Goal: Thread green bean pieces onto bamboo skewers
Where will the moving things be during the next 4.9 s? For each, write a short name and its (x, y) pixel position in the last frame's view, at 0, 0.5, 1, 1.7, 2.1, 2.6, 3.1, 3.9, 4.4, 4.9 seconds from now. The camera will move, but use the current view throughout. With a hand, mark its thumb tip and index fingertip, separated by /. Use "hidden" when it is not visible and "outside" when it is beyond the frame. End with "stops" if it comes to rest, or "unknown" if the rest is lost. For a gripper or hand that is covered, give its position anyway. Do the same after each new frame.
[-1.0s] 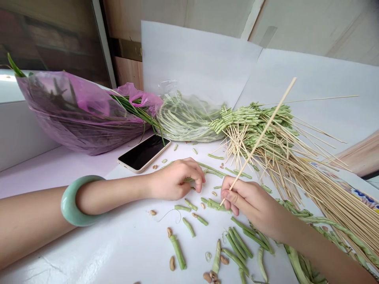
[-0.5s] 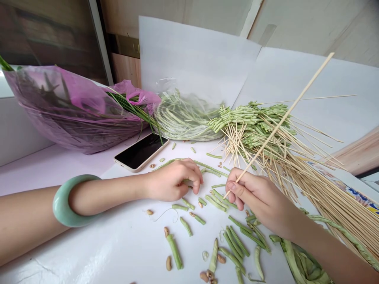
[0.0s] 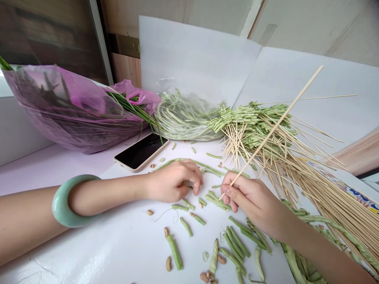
long bamboo skewer: (271, 133) (278, 131) (270, 134) (285, 126) (299, 121) (298, 122) (295, 125) (285, 136) (265, 150) (279, 148)
cut green bean piece: (219, 200) (219, 198) (219, 199) (219, 198) (219, 199) (218, 200) (218, 201) (224, 197) (247, 220) (249, 219)
cut green bean piece: (215, 204) (215, 204) (215, 204) (215, 204) (215, 204) (215, 204) (216, 204) (223, 200) (244, 224) (246, 222)
left hand: (181, 185)/(195, 199) (193, 192)/(205, 199) (199, 212)/(214, 211) (198, 216)/(220, 214) (199, 219)/(217, 213) (201, 221)/(216, 213) (201, 223)/(216, 212) (204, 209)/(216, 203) (206, 209)/(218, 197) (205, 210)/(218, 199)
right hand: (224, 183)/(228, 200) (225, 180)/(229, 198) (223, 181)/(227, 198) (225, 183)/(228, 199) (224, 186)/(230, 203) (222, 189)/(228, 205) (222, 190)/(230, 206) (230, 183)/(235, 197) (239, 200)/(251, 215) (244, 204)/(260, 217)

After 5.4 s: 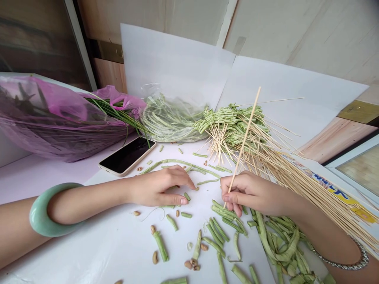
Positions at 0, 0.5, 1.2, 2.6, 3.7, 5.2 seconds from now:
long bamboo skewer: (243, 147) (254, 148) (253, 148) (264, 146) (264, 149) (274, 146)
left hand: (188, 205)/(200, 195) (188, 205)/(200, 196) (188, 206)/(198, 196) (187, 207)/(197, 198) (181, 200)/(195, 199) (181, 201)/(196, 199)
right hand: (221, 197)/(232, 207) (225, 200)/(238, 210) (223, 199)/(236, 208) (225, 201)/(237, 216) (223, 208)/(238, 224) (221, 204)/(238, 226)

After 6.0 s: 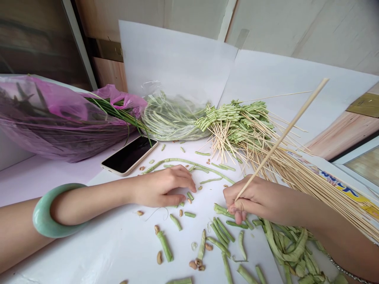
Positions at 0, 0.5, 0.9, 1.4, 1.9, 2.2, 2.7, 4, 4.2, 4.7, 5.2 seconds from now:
long bamboo skewer: (277, 144) (266, 145) (246, 150) (257, 146) (258, 145) (258, 146) (246, 149) (288, 221) (264, 232) (251, 237) (261, 225)
cut green bean piece: (224, 209) (224, 210) (225, 209) (229, 203) (228, 203) (228, 204) (226, 206) (202, 187) (201, 195) (203, 199) (202, 192)
cut green bean piece: (223, 211) (222, 212) (224, 212) (229, 206) (228, 206) (226, 207) (225, 208) (198, 182) (198, 188) (200, 192) (199, 185)
cut green bean piece: hidden hidden (225, 214) (228, 210) (227, 210) (225, 210) (225, 211) (193, 180) (193, 185) (193, 188) (194, 182)
left hand: (184, 200)/(199, 198) (184, 199)/(199, 197) (185, 198)/(201, 198) (185, 200)/(200, 199) (185, 199)/(200, 199) (184, 199)/(201, 198) (186, 199)/(201, 198) (202, 188)/(206, 205) (203, 195)/(206, 214) (205, 199)/(205, 226) (202, 189)/(204, 212)
right hand: (228, 205)/(244, 222) (225, 205)/(241, 220) (227, 208)/(240, 219) (228, 196)/(241, 204) (228, 197)/(241, 205) (229, 200)/(240, 209) (227, 204)/(239, 213) (213, 196)/(220, 207) (216, 205)/(215, 218) (219, 212)/(202, 222) (213, 203)/(210, 207)

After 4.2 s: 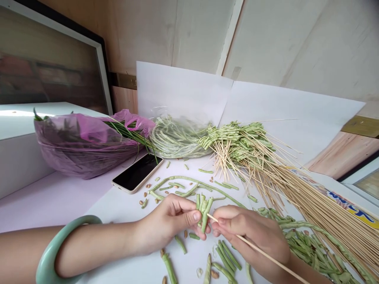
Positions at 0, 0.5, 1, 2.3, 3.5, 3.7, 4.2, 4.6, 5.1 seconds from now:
long bamboo skewer: (264, 253) (252, 258) (261, 246) (225, 240) (309, 194) (308, 196) (307, 192) (309, 211) (313, 227)
cut green bean piece: (206, 215) (208, 219) (207, 212) (201, 211) (244, 237) (245, 234) (243, 236) (246, 245) (245, 246)
cut green bean piece: (203, 208) (205, 212) (204, 205) (200, 205) (241, 241) (242, 238) (241, 240) (243, 250) (242, 250)
cut green bean piece: (198, 205) (199, 208) (199, 202) (195, 195) (239, 244) (239, 241) (238, 244) (240, 252) (239, 251)
cut green bean piece: hidden hidden hidden hidden (231, 253) (231, 253) (231, 253) (230, 259) (229, 270)
left hand: (208, 215)/(211, 235) (210, 218)/(210, 247) (206, 209)/(209, 233) (204, 211)/(208, 230) (199, 192)/(203, 212) (200, 194)/(204, 214) (199, 194)/(203, 213) (201, 194)/(203, 213) (208, 222)/(209, 233)
right hand: (220, 226)/(219, 238) (223, 232)/(208, 243) (217, 223)/(214, 227) (224, 236)/(208, 228) (247, 236)/(267, 246) (249, 233)/(268, 245) (248, 234)/(266, 244) (251, 242)/(276, 256) (249, 247)/(276, 263)

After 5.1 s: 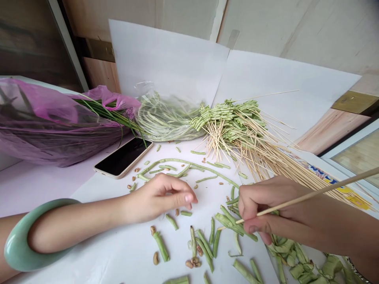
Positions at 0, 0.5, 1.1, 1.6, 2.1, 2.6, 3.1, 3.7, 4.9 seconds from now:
long bamboo skewer: (305, 197) (301, 195) (296, 195) (300, 202) (303, 195) (301, 198) (303, 203) (313, 176) (298, 213)
cut green bean piece: (235, 220) (231, 220) (229, 219) (223, 221) (234, 225) (230, 227) (228, 228) (226, 228) (221, 233)
cut green bean piece: (231, 223) (226, 223) (225, 222) (220, 223) (230, 228) (225, 230) (224, 231) (223, 231) (216, 235)
cut green bean piece: (228, 225) (224, 224) (223, 224) (217, 225) (228, 231) (223, 232) (222, 233) (221, 232) (212, 237)
cut green bean piece: (217, 241) (217, 241) (217, 241) (217, 241) (217, 241) (217, 241) (217, 241) (217, 241) (211, 248)
left hand: (198, 201)/(199, 211) outside/(224, 246) outside/(226, 248) outside/(225, 248) outside/(220, 255) outside/(216, 259) outside/(218, 260) outside/(215, 260) outside/(204, 253)
right hand: (239, 220)/(264, 232) (233, 220)/(253, 230) (231, 220)/(253, 229) (230, 222)/(248, 233) (241, 225)/(262, 235) (237, 227)/(256, 236) (237, 226)/(254, 240) (230, 228)/(248, 241) (232, 236)/(247, 249)

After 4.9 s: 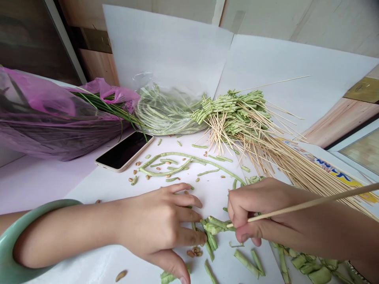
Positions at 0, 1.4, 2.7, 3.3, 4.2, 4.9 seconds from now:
long bamboo skewer: (305, 205) (299, 158) (225, 138) (222, 155) (218, 166) (216, 164)
cut green bean piece: (222, 225) (227, 213) (188, 146) (190, 151) (193, 161) (193, 159)
cut green bean piece: (217, 226) (222, 217) (185, 146) (185, 150) (188, 161) (189, 159)
cut green bean piece: (213, 228) (217, 219) (178, 146) (181, 149) (184, 160) (184, 157)
cut green bean piece: (211, 239) (213, 232) (168, 150) (170, 150) (172, 157) (174, 153)
left hand: outside/(205, 243) (201, 270)/(206, 241) (171, 146)/(170, 155) (171, 142)/(168, 155) (179, 154)/(176, 166) (173, 144)/(175, 159)
right hand: (233, 227)/(249, 240) (234, 208)/(249, 215) (286, 121)/(290, 122) (233, 159)/(233, 159) (232, 169)/(212, 165) (221, 170)/(212, 169)

